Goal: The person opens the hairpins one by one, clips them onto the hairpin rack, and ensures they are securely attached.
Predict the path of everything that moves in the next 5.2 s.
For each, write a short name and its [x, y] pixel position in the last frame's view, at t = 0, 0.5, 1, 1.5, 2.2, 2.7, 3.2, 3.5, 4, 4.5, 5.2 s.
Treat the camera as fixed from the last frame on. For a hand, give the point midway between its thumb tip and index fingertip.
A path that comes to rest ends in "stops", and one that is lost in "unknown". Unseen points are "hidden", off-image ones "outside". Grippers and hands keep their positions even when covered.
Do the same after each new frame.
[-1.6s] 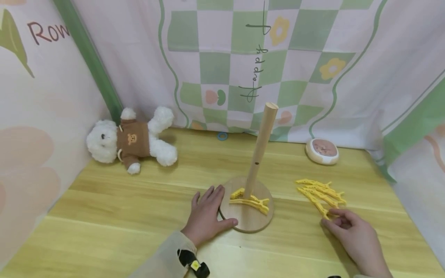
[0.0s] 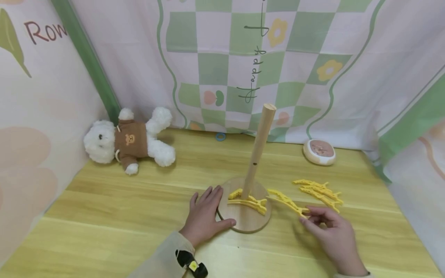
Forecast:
yellow branch-shaped hairpin: [287, 202] [274, 202] [269, 202] [266, 201] [261, 199] [259, 199] [259, 198] [259, 198] [257, 197] stops
right hand: [312, 215] [299, 215] [292, 214] [289, 212] [284, 209] [280, 206] [282, 204] [282, 203] [280, 204] stops

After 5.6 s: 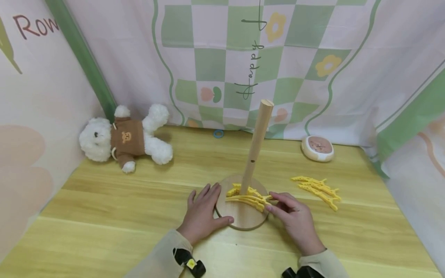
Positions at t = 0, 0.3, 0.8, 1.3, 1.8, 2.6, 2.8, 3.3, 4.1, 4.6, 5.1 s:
right hand: [276, 200] [275, 200] [274, 199] [272, 199] [272, 199] [270, 199] [270, 198] [279, 199] [315, 197] [331, 198] [336, 200]

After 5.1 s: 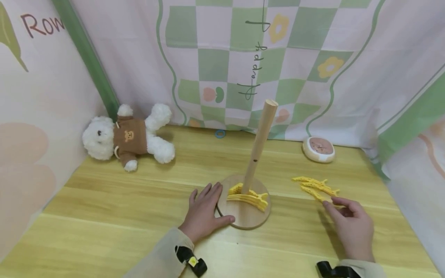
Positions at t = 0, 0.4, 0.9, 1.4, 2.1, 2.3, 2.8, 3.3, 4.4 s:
yellow branch-shaped hairpin: [320, 195] [319, 197] [321, 194] [308, 191] [281, 192] [279, 191] [269, 194] [267, 194] [259, 192]
right hand: [337, 200] [342, 205] [342, 202] [329, 200] [303, 202] [301, 202] [292, 205] [287, 205] [280, 203]

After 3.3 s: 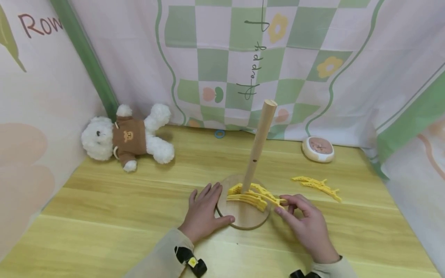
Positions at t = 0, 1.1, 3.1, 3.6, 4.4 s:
yellow branch-shaped hairpin: [266, 194] [258, 193] [256, 192] [254, 191] [251, 192]
right hand: [286, 205] [279, 203] [275, 200] stops

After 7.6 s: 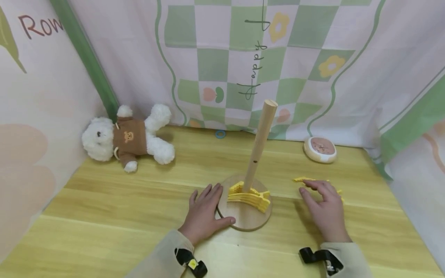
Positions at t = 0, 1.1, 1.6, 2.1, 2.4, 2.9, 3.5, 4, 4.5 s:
yellow branch-shaped hairpin: hidden [321, 191] [317, 187] [307, 183] [299, 185] [286, 189] [273, 191] [269, 192] [268, 192]
right hand: [312, 186] [345, 198] [339, 195] [326, 195] [320, 197] [308, 202] [296, 205] [292, 204] [291, 203]

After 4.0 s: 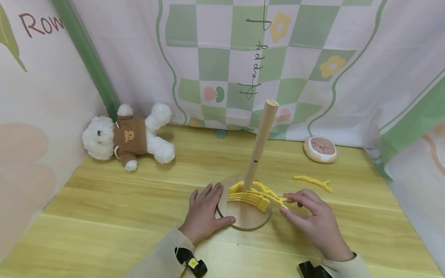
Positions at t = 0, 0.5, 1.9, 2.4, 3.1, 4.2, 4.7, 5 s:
yellow branch-shaped hairpin: [269, 192] [268, 192] [262, 191] [261, 191] [260, 190] [257, 188] [255, 188] [252, 189]
right hand: [292, 204] [291, 203] [284, 202] [284, 201] [283, 199] [280, 198] stops

